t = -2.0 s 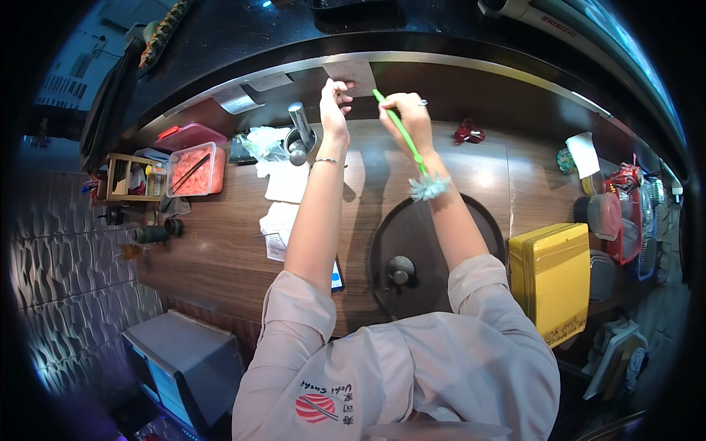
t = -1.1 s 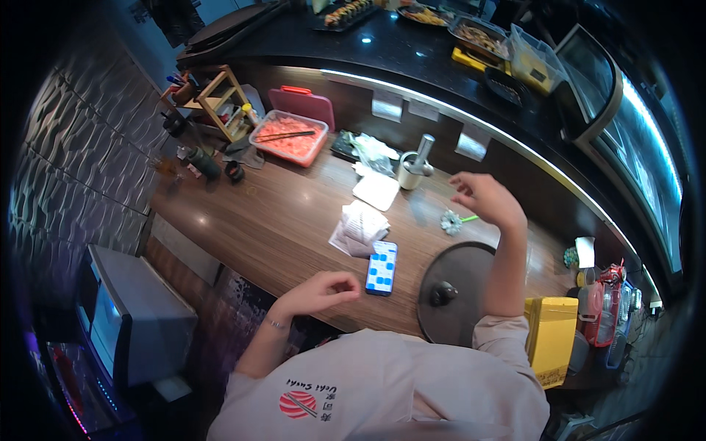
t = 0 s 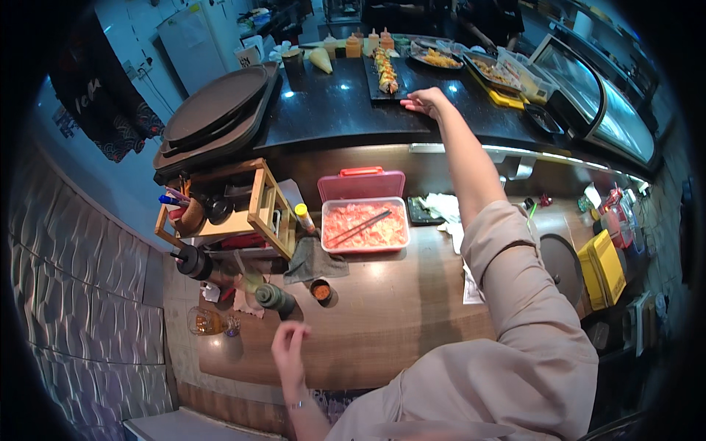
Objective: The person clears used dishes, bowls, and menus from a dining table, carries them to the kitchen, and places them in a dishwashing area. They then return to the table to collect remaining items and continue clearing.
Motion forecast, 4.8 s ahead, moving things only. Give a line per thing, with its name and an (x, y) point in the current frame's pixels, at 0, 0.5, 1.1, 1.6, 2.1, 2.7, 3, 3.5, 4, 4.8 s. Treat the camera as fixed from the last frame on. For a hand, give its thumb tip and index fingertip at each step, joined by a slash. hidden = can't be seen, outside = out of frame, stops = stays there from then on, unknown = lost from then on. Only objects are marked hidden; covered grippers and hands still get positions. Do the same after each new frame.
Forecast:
full green wasabi bag: (321, 60) (321, 60) (320, 63) hidden hidden (435, 301) (442, 307) stops
clear piping bag with nozzle: (442, 205) (442, 205) (442, 205) (442, 205) (442, 205) (442, 205) (443, 206) (461, 208) (429, 244) (428, 246)
nearly empty wasabi bag: hidden hidden hidden hidden hidden hidden hidden (463, 216) (432, 254) (432, 250)
left hand: (298, 329)/(301, 330) (339, 309)/(340, 316) (383, 356)/(372, 363) (384, 355)/(374, 362) (376, 347)/(366, 356) (433, 223)/(435, 210) (426, 213)/(425, 206) (447, 235)/(445, 223) (429, 279)/(418, 282) (424, 277)/(408, 276)
right hand: (409, 94)/(407, 96) (437, 79)/(438, 85) (318, 61)/(328, 38) (330, 61)/(333, 48) unknown

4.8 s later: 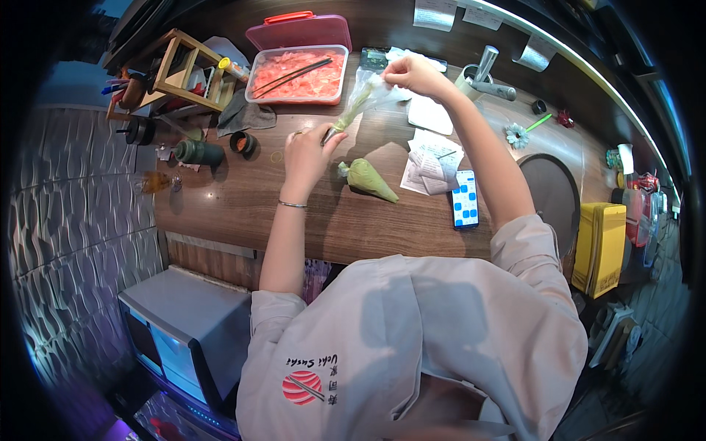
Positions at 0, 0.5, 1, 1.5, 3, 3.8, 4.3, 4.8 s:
full green wasabi bag: (367, 180) (367, 180) (364, 185) (401, 154) (342, 169) (346, 159) (337, 120) (413, 60)
clear piping bag with nozzle: (360, 100) (273, 124) (302, 164) (327, 168) (342, 171) (351, 161) (339, 126) (413, 57)
nearly empty wasabi bag: (356, 105) (397, 63) (395, 62) (395, 62) (395, 62) (395, 62) (395, 62) hidden
left hand: (344, 137)/(330, 132) (277, 183)/(274, 176) (294, 204)/(284, 194) (295, 197)/(290, 185) (315, 155)/(326, 145) (338, 147)/(357, 138) (314, 110)/(348, 99) (303, 137)/(337, 132)
right hand: (386, 79)/(384, 83) (420, 65)/(428, 53) (351, 191)/(355, 160) (412, 171)/(421, 116) (370, 182)/(373, 161) (368, 169)/(367, 155) (344, 117)/(349, 94) (427, 45)/(434, 50)

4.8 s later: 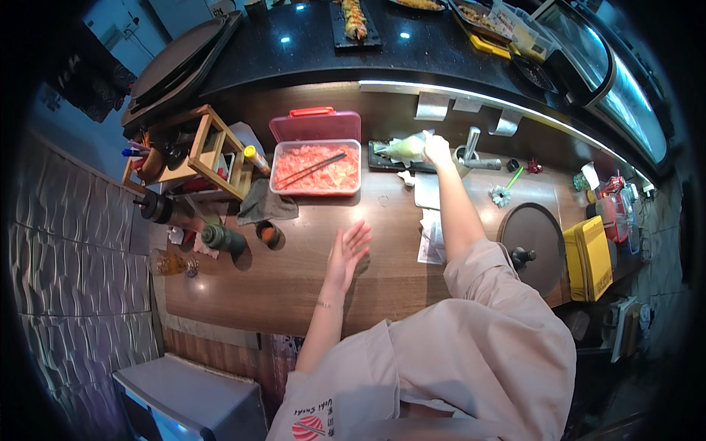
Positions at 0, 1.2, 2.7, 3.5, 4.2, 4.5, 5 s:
black rectangular plate of sushi: (354, 22) (362, 27) (338, 155) (290, 239) (303, 235) (308, 238) (300, 252)
left hand: (336, 228)/(361, 222) (302, 199)/(322, 192) (346, 157)/(387, 132) (307, 269)/(332, 218) (326, 265)/(343, 213) (330, 267)/(350, 215) (316, 281)/(338, 228)
right hand: (420, 133)/(425, 136) (381, 52)/(385, 50) (451, 241)/(455, 227) (506, 133)/(506, 130) (505, 130)/(503, 129) stops

